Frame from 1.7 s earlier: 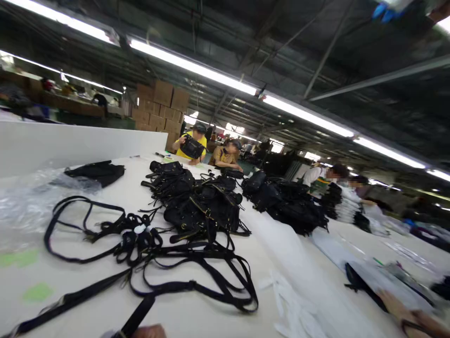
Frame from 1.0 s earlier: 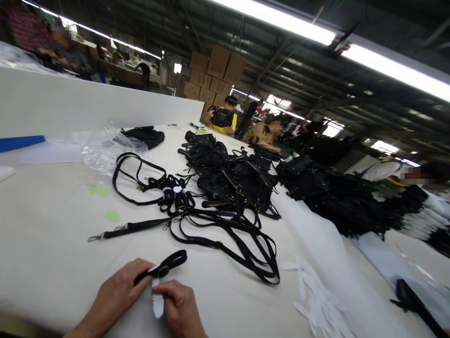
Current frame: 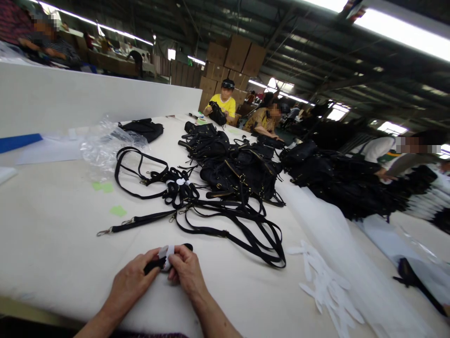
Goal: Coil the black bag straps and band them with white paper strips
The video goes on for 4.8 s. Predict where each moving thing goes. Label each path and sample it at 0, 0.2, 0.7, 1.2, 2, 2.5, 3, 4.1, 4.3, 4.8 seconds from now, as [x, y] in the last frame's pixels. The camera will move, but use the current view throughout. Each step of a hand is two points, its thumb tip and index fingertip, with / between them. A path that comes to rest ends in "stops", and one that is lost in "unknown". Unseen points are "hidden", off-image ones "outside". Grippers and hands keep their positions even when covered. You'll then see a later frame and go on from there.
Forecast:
black bag strap with metal clasps: [163, 260] [163, 260] [161, 263] [159, 266] [157, 267] [155, 267] [155, 268] [151, 269] stops
white paper strip: [167, 255] [167, 261] [166, 261] [167, 263] [164, 264] [163, 263] [162, 265] [156, 265] stops
right hand: [169, 255]/[166, 254] [169, 255]/[166, 259] [167, 257]/[166, 259] [166, 257]/[166, 260] [165, 262]/[169, 233] [165, 261]/[163, 234] [163, 257]/[161, 236] [166, 262]/[162, 253] stops

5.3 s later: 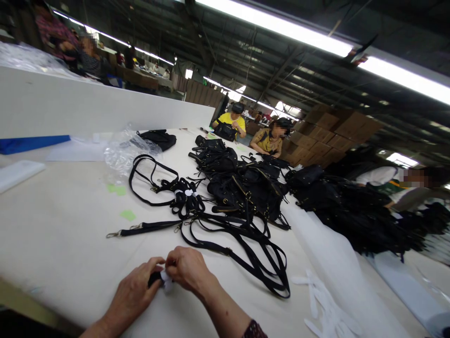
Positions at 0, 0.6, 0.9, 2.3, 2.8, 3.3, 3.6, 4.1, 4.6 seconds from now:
black bag strap with metal clasps: [159, 278] [160, 277] [161, 289] [100, 208] [99, 205] [91, 217] stops
white paper strip: [165, 277] [163, 275] [165, 284] [100, 207] [98, 202] [94, 208] stops
black bag strap with metal clasps: [152, 181] [152, 181] [152, 181] [155, 175] [154, 168] [198, 212] [206, 230] [200, 219] [198, 205]
coiled black strap with white band: [180, 203] [180, 203] [180, 203] [175, 190] [178, 190] [206, 283] stops
left hand: [156, 277]/[162, 264] [161, 278]/[169, 271] [161, 287]/[171, 282] [97, 215]/[96, 202] [97, 222]/[97, 208] unknown
right hand: [170, 268]/[166, 268] [172, 286]/[169, 286] [172, 302]/[168, 302] [168, 196]/[165, 192] [169, 169]/[168, 168] [230, 252]/[222, 254] [239, 295]/[232, 281] [249, 312]/[243, 296] [210, 280]/[211, 259]

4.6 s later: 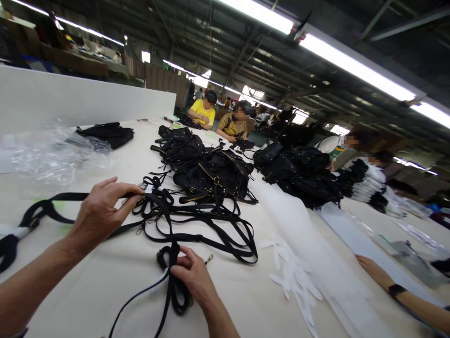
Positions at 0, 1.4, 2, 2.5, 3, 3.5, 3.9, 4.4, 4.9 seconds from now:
black bag strap with metal clasps: [146, 197] [151, 249] [155, 245] [144, 269] [145, 281] [150, 280] [156, 288] [162, 287] [157, 286]
left hand: [139, 194]/[140, 190] [156, 258]/[166, 243] [153, 248]/[156, 252] [131, 269]/[126, 280] [116, 292]/[116, 299] [145, 287]/[142, 292] [142, 296]/[139, 299] [130, 298]/[130, 299] [119, 293]/[117, 296]
right hand: [173, 269]/[176, 248] [168, 257]/[160, 244] [176, 242]/[175, 247] [224, 236]/[221, 238] [260, 247]/[256, 244] [165, 281]/[155, 279] [196, 266]/[183, 271] [237, 258]/[227, 257] [243, 265]/[238, 261]

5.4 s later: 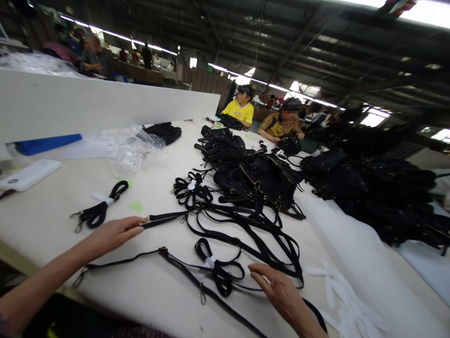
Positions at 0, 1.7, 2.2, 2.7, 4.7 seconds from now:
black bag strap with metal clasps: [190, 274] [194, 263] [193, 265] [175, 251] hidden
right hand: [252, 273]/[247, 271] [278, 309]/[272, 307] [265, 297]/[258, 279] [164, 258]/[167, 244] [236, 297]/[234, 297]

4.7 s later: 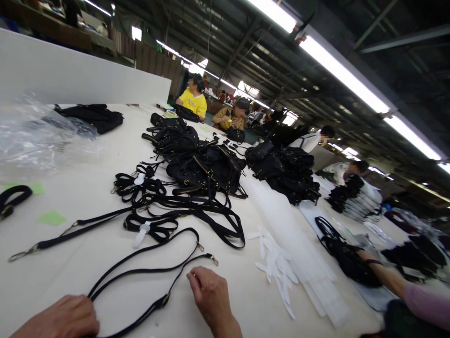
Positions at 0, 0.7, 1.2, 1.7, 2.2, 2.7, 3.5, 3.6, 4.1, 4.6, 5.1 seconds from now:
black bag strap with metal clasps: hidden [185, 281] [194, 272] [181, 270] [167, 274] [165, 272] [162, 267] [163, 267] [164, 265] [166, 264] [169, 262]
right hand: [192, 274]/[190, 274] [177, 286]/[187, 269] [210, 299]/[197, 284] [209, 276]/[192, 271] [187, 271]/[178, 270] [189, 272]/[184, 273] [190, 261]/[188, 260] [191, 261]/[188, 260] [190, 260]/[188, 261] [194, 259]/[193, 259] [191, 267]/[192, 265]

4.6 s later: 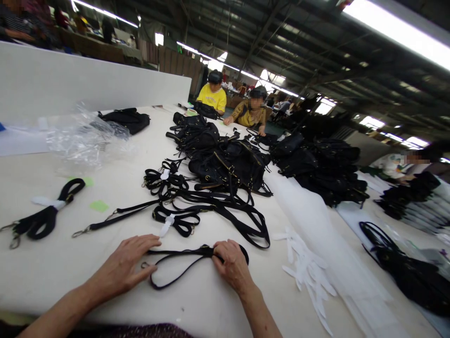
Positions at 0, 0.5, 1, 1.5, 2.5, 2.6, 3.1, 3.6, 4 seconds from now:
black bag strap with metal clasps: [188, 257] [192, 256] [200, 266] [191, 268] [175, 255] [173, 254] [156, 259] [161, 258] [164, 258]
left hand: [153, 266]/[160, 246] [171, 263]/[177, 250] [191, 255]/[193, 258] [185, 251]/[189, 254] [160, 262]/[168, 255] [159, 258]/[167, 256] [137, 236]/[146, 225] [153, 264]/[163, 250] [154, 268]/[162, 251]
right hand: [216, 256]/[214, 256] [213, 263]/[213, 262] [218, 269]/[206, 259] [199, 273]/[196, 273] [181, 260]/[182, 262] [183, 256]/[182, 260] [171, 256]/[168, 250] [174, 260]/[170, 254] [176, 263]/[174, 259]

